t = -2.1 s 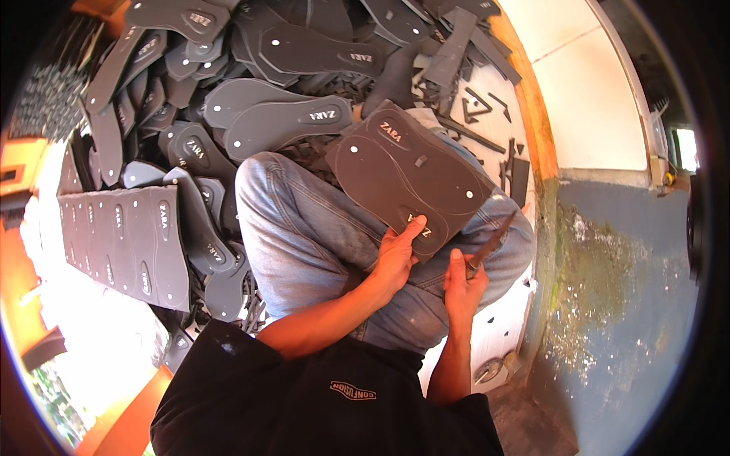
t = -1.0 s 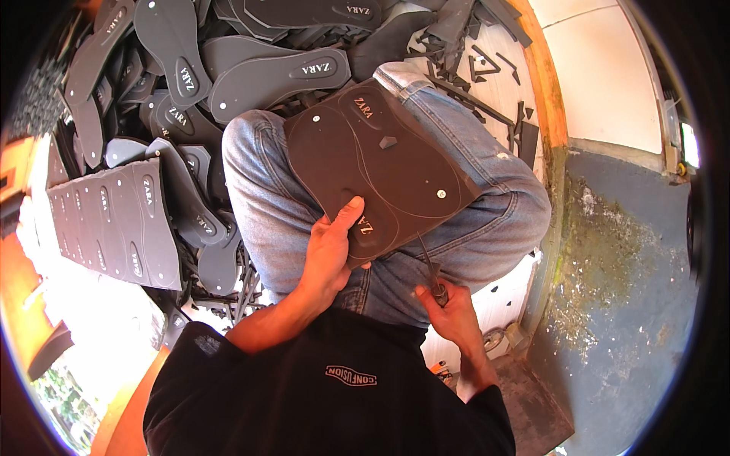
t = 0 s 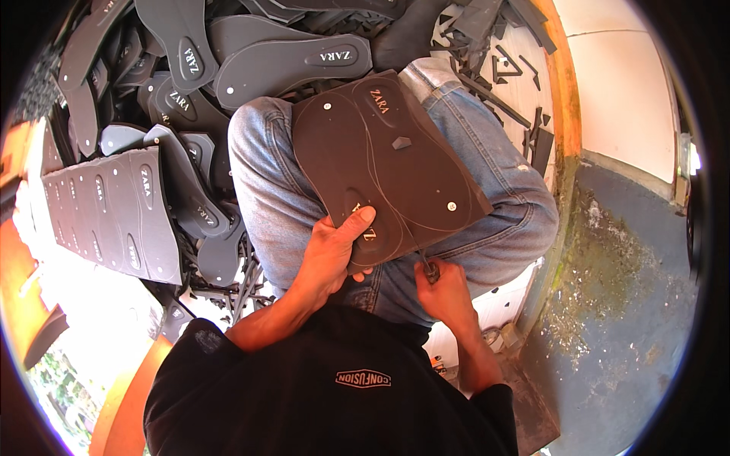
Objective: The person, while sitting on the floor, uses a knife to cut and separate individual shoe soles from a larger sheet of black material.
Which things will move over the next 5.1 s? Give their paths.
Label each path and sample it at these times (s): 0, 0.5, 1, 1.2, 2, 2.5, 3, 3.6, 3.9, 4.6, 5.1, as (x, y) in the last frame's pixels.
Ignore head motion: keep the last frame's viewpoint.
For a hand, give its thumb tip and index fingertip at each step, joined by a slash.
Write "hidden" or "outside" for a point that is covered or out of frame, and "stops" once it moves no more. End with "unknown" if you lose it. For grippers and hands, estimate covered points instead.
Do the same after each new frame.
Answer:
long knife: (421, 255) (417, 246) hidden hidden hidden hidden (360, 109) (347, 88) (369, 73) (424, 208) (421, 221)
black ZARA shoe sole: (342, 177) (342, 177) (344, 176) (344, 174) (349, 169) (349, 165) (346, 165) (326, 182) (302, 214) (329, 273) (334, 281)
black ZARA shoe sole: (412, 150) (410, 150) (408, 148) (408, 146) (417, 140) (414, 137) (411, 137) (411, 161) (389, 151) stops
left hand: (370, 205)/(373, 221) (372, 206)/(376, 220) (375, 202)/(379, 222) (376, 199)/(380, 222) (382, 192)/(388, 223) (379, 193)/(384, 220) (373, 194)/(379, 224) (337, 220)/(343, 244) (309, 273)/(315, 285) (345, 177)/(350, 189) (370, 200)/(365, 206)
right hand: (419, 267)/(426, 277) (412, 251)/(416, 252) (397, 237)/(398, 217) (386, 227)/(389, 208) (370, 202)/(373, 195) (372, 173)/(375, 169) (374, 150)/(376, 152) (364, 127)/(368, 134) (340, 106)/(333, 130) (413, 219)/(429, 231) (419, 235)/(428, 242)

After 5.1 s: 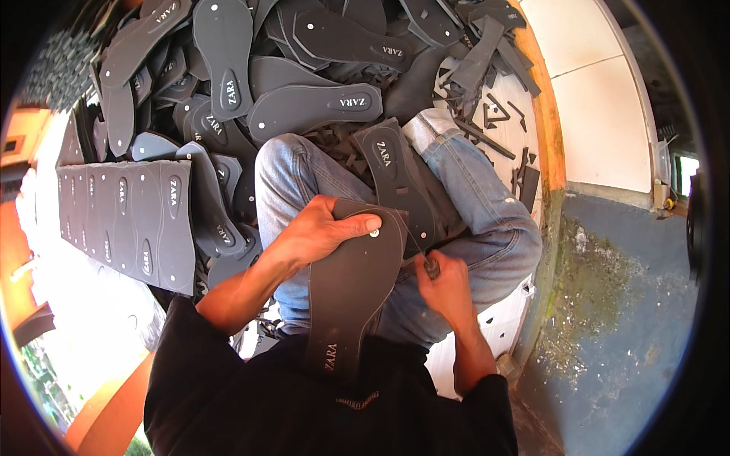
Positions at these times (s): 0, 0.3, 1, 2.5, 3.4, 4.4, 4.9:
long knife: (420, 249) (444, 164) (483, 243) (426, 251) (481, 216) (447, 238) (433, 246)
black ZARA shoe sole: (346, 291) (350, 291) (383, 180) (341, 269) (356, 185) (367, 174) (361, 188)
left hand: (380, 221)/(374, 229) (388, 216)/(388, 225) (430, 204)/(432, 213) (349, 168)/(352, 181) (277, 149)/(284, 150) (402, 195)/(410, 211) (400, 220)/(405, 231)
right hand: (418, 260)/(426, 267) (413, 198)/(420, 217) (463, 243)/(466, 265) (403, 270)/(411, 285) (451, 228)/(448, 240) (439, 254)/(450, 274) (431, 263)/(438, 277)

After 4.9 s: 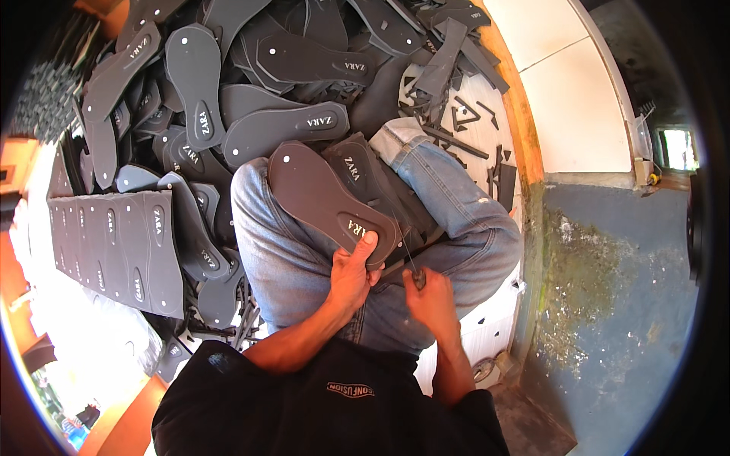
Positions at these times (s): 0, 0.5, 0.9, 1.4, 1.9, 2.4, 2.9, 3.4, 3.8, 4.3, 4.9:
long knife: (408, 253) (414, 216) (412, 196) (448, 206) (483, 198) (420, 194) (389, 271) (391, 271) (427, 187) (466, 219) (431, 284)
black ZARA shoe sole: (331, 203) (323, 133) (262, 72) stops
black ZARA shoe sole: (368, 192) (368, 192) (368, 192) (368, 196) (363, 181) (318, 287) (322, 294) (333, 307) (349, 306) (368, 183) (354, 215)
left hand: (370, 231)/(377, 241) (341, 193)/(338, 202) (335, 146)/(318, 133) (320, 151)/(320, 151) (256, 198)/(266, 193) (334, 198)/(336, 202) (312, 213)/(319, 222) (338, 230)/(338, 233) (365, 229)/(367, 235) (382, 231)/(387, 210) (372, 246)/(375, 236)
right hand: (408, 270)/(417, 283) (397, 235)/(406, 248) (397, 216)/(400, 225) (421, 214)/(416, 219) (440, 202)/(436, 207) (383, 232)/(390, 244) (385, 276)/(401, 285) (390, 279)/(400, 285) (395, 225)/(396, 238) (414, 238)/(415, 249) (420, 290)/(432, 308)

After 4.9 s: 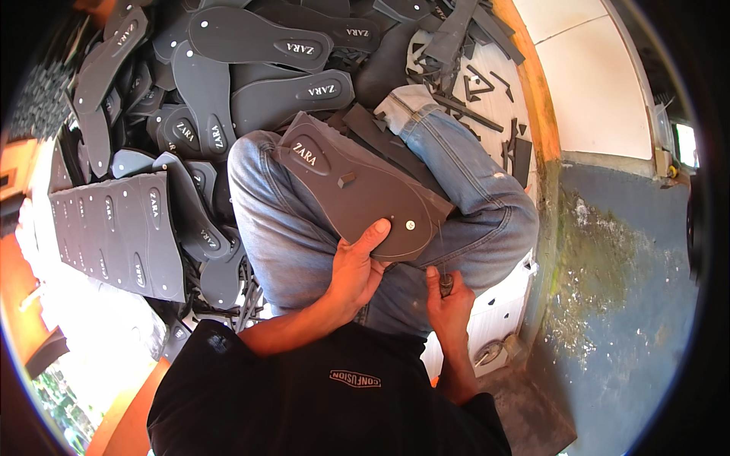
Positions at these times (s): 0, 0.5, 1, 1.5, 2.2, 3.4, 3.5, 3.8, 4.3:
long knife: (443, 264) (406, 225) (420, 285) (398, 253) (403, 267) (355, 144) (353, 141) (340, 112) (477, 158)
black ZARA shoe sole: (359, 190) (341, 211) (337, 215) (334, 215) (336, 223) (339, 213) (339, 213) (332, 239) (309, 195)
left hand: (380, 223)/(383, 212) (359, 253)/(362, 240) (349, 258)/(353, 242) (340, 257)/(345, 242) (321, 214)/(325, 206) (323, 207)/(328, 195) (322, 208)/(327, 195) (319, 241)/(325, 223) (319, 204)/(347, 206)
right hand: (431, 271)/(442, 290) (412, 240)/(422, 251) (418, 298)/(429, 309) (403, 268)/(412, 269) (407, 280)/(416, 284) (343, 218)/(347, 193) (340, 215)/(346, 189) (330, 138)/(335, 150) (424, 172)/(421, 185)

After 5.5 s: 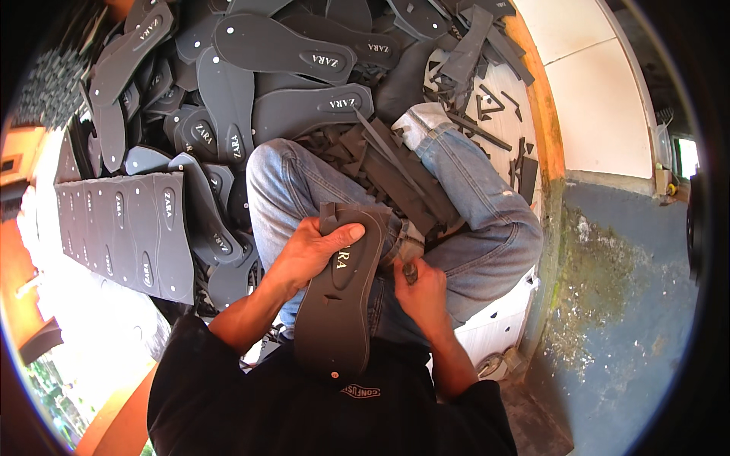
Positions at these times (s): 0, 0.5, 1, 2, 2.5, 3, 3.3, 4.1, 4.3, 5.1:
long knife: (404, 256) (449, 167) (487, 195) (449, 202) (454, 240) (434, 221) (462, 203) (429, 204) (429, 202) (345, 180)
black ZARA shoe sole: (340, 291) (353, 283) (372, 171) (373, 179) (371, 193) (364, 204) (375, 165) (157, 74) stops
long black sheet of ZARA soles: (120, 234) (120, 234) (120, 234) (120, 234) (120, 234) (120, 234) (120, 234) (117, 234) (110, 238) (175, 215)
left hand: (362, 228)/(364, 230) (378, 195)/(379, 221) (424, 181)/(430, 195) (421, 191)/(426, 198) (412, 217)/(417, 226) (406, 243)/(411, 243) (419, 240)/(415, 204) (190, 241)/(163, 218) (176, 235)/(155, 203) (143, 262)/(152, 247)
right hand: (396, 264)/(406, 272) (415, 210)/(415, 222) (454, 208)/(448, 218) (439, 216)/(448, 221) (445, 260)/(451, 275) (436, 247)/(441, 250) (441, 228)/(444, 238) (419, 225)/(427, 234) (419, 221)/(425, 231) (322, 220)/(335, 213)

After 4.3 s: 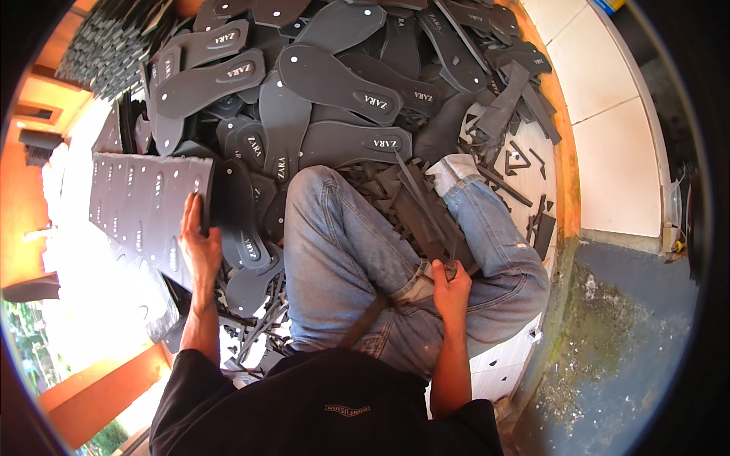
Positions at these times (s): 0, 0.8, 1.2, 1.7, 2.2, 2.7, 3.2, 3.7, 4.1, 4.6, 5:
long knife: (449, 246) (377, 213) (507, 183) (596, 261) (444, 286) (433, 284) (429, 277) (421, 269) hidden hidden hidden
long black sheet of ZARA soles: (148, 214) (217, 211) (283, 200) (429, 195) (425, 200) (428, 208) (424, 207) stops
left hand: (210, 230)/(197, 195) (168, 247)/(179, 236) (216, 270)/(229, 251) (473, 243)/(470, 231) (410, 236)/(412, 243) (411, 232)/(410, 242) (411, 236)/(409, 242) (409, 240)/(410, 245) stops
right hand: (437, 262)/(442, 272) (350, 246)/(363, 242) (474, 208)/(483, 204) (574, 262)/(564, 270) (423, 311)/(425, 310) (422, 315)/(420, 310) (419, 302)/(416, 303) (412, 280)/(412, 280) (404, 251)/(406, 248) (415, 228)/(420, 224) (430, 206)/(433, 205)

